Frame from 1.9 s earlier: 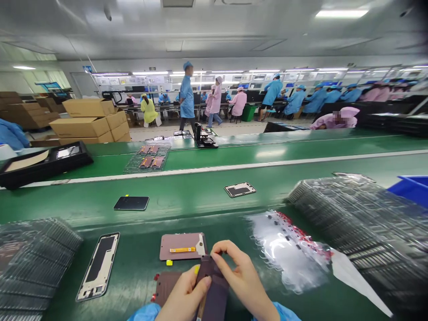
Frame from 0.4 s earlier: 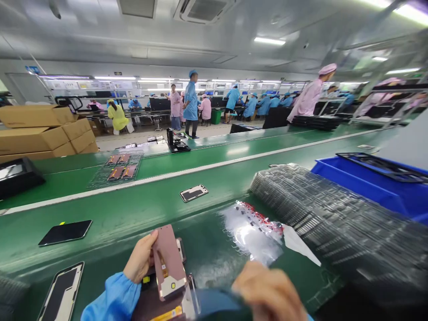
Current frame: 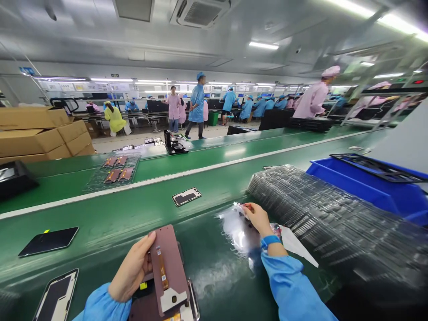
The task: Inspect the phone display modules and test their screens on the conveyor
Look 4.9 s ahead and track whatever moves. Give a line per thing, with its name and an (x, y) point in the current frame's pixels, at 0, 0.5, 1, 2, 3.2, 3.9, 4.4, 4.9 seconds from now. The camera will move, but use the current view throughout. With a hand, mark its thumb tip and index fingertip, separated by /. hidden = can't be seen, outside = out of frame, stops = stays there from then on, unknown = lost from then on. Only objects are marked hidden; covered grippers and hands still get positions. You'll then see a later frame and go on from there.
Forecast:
phone display module with mauve back: (168, 269) (205, 245) (216, 236) (188, 277) (183, 294) (180, 302) stops
black and white phone frame: (187, 196) (187, 196) (174, 200) (140, 306) (126, 311) (131, 308) (130, 307) (131, 303)
clear protective film: (239, 230) (247, 235) hidden hidden hidden hidden hidden hidden
left hand: (161, 234)/(166, 238) (188, 217)/(196, 226) (171, 207)/(165, 199) outside/(156, 260) outside/(163, 260) outside/(167, 260) outside/(168, 262) outside/(168, 262)
right hand: (241, 201)/(244, 206) (219, 223)/(197, 244) (219, 217)/(200, 225) (197, 305)/(185, 262) outside/(179, 279) outside/(175, 285) outside/(174, 287) outside/(173, 288)

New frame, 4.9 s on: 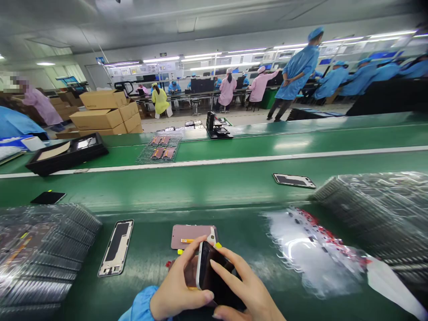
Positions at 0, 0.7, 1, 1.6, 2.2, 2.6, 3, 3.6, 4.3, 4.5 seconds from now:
phone display module with mauve back: (219, 278) (218, 278) (217, 279) (202, 259) (213, 232) (215, 229) (215, 231) (200, 248) (199, 246) (205, 238)
black and white phone frame: (204, 276) (204, 277) (203, 278) (202, 261) (213, 234) (215, 231) (215, 233) (200, 250) (199, 248) (205, 240)
left hand: (213, 300)/(208, 238) (211, 313)/(208, 241) (208, 312)/(207, 240) (183, 224)/(195, 224) (211, 268)/(201, 280) (209, 262)/(200, 276) (208, 263)/(201, 277) (179, 227)/(213, 233) (180, 226)/(212, 235) (181, 226)/(209, 230)
right hand: (219, 313)/(212, 263) (218, 319)/(212, 266) outside/(212, 266) (227, 268)/(211, 262) (232, 257)/(220, 248) (236, 255)/(221, 245) (236, 261)/(221, 247) (216, 282)/(206, 277) (218, 271)/(203, 272) (221, 266)/(212, 261)

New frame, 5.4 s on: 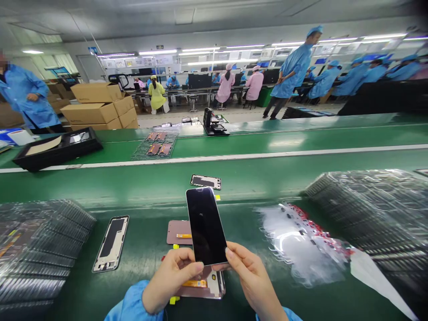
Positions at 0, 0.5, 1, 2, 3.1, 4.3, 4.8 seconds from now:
phone display module with mauve back: (207, 226) (168, 192) (34, 198) stops
phone display module with mauve back: (196, 284) (185, 277) (193, 255) (209, 285) (197, 249) hidden hidden
black and white phone frame: (207, 227) (168, 194) (34, 199) stops
black and white phone frame: (205, 182) (205, 182) (205, 182) (205, 182) (205, 182) (205, 182) (130, 191)
clear protective film: hidden (185, 276) (193, 253) (208, 277) (211, 277) hidden hidden
left hand: (204, 263)/(202, 264) (158, 181)/(160, 182) (166, 205)/(162, 203) (212, 262)/(215, 266) (193, 216)/(192, 221) (184, 197)/(185, 193) (140, 185)/(137, 178)
right hand: (224, 250)/(213, 247) (192, 296)/(190, 267) (215, 275)/(206, 260) (215, 252)/(211, 255) (225, 271)/(230, 266) unknown

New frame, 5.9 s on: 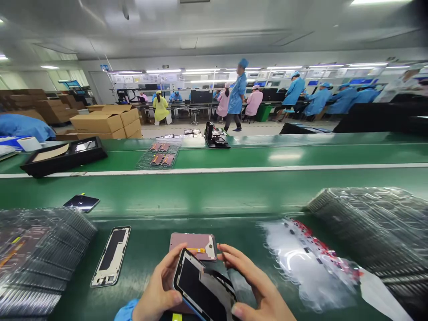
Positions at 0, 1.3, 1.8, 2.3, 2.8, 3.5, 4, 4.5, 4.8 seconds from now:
phone display module with mauve back: (224, 281) (202, 282) (202, 282) (207, 284) (208, 280) (194, 264) (207, 236) (210, 235) (213, 234)
black and white phone frame: (202, 290) (187, 279) (187, 279) (194, 281) (196, 276) (193, 262) (207, 236) (211, 235) (215, 233)
left hand: (176, 297)/(187, 246) (198, 320)/(198, 250) (199, 317)/(199, 249) outside/(198, 251) outside/(201, 251) (172, 229)/(188, 229) (203, 277)/(207, 284) (205, 278)/(195, 294) (203, 276)/(193, 295)
right hand: (236, 310)/(224, 256) outside/(204, 275) outside/(203, 275) outside/(204, 278) outside/(203, 278) (221, 280)/(202, 279) (227, 267)/(215, 260) (228, 270)/(215, 260) (230, 266)/(214, 259)

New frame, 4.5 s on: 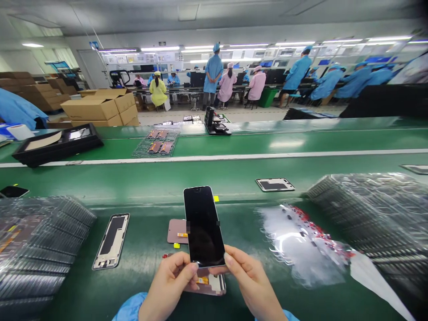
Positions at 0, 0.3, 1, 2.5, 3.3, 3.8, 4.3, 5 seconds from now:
phone display module with mauve back: (204, 226) (207, 225) (191, 246) (127, 188) stops
phone display module with mauve back: (203, 283) (203, 283) (203, 283) (208, 274) (215, 282) (212, 278) (205, 249) (207, 247)
black and white phone frame: (204, 228) (207, 227) (191, 248) (127, 189) stops
clear protective film: (203, 283) (203, 283) (203, 283) (208, 274) (215, 281) (211, 275) (255, 256) (296, 238)
left hand: (200, 263)/(191, 278) (198, 262)/(189, 278) (178, 217)/(185, 210) (208, 256)/(213, 247) (214, 276)/(219, 274) (206, 255)/(217, 262) (194, 218)/(196, 221) (197, 211)/(198, 217)
right hand: (224, 255)/(211, 245) (225, 252)/(210, 244) (213, 255)/(200, 256) (226, 245)/(217, 239) (220, 255)/(212, 253) (216, 280)/(204, 270) unknown

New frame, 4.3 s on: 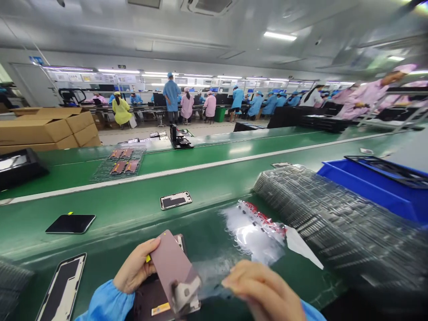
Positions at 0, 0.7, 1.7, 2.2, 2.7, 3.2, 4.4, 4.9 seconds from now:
phone display module with mauve back: (175, 270) (175, 267) (215, 243) (188, 272) (180, 276) (177, 284) (176, 291) (177, 294)
black and white phone frame: (176, 201) (176, 201) (138, 213) (154, 294) (150, 296) (145, 291) (141, 296) (146, 294)
clear protective film: (218, 261) (249, 233) (253, 237) hidden hidden hidden hidden hidden
left hand: (163, 239)/(167, 242) (163, 232)/(166, 238) (136, 212)/(130, 202) (142, 306)/(153, 248) (155, 314)/(160, 250) (165, 316)/(163, 251) outside/(167, 253) outside/(166, 257)

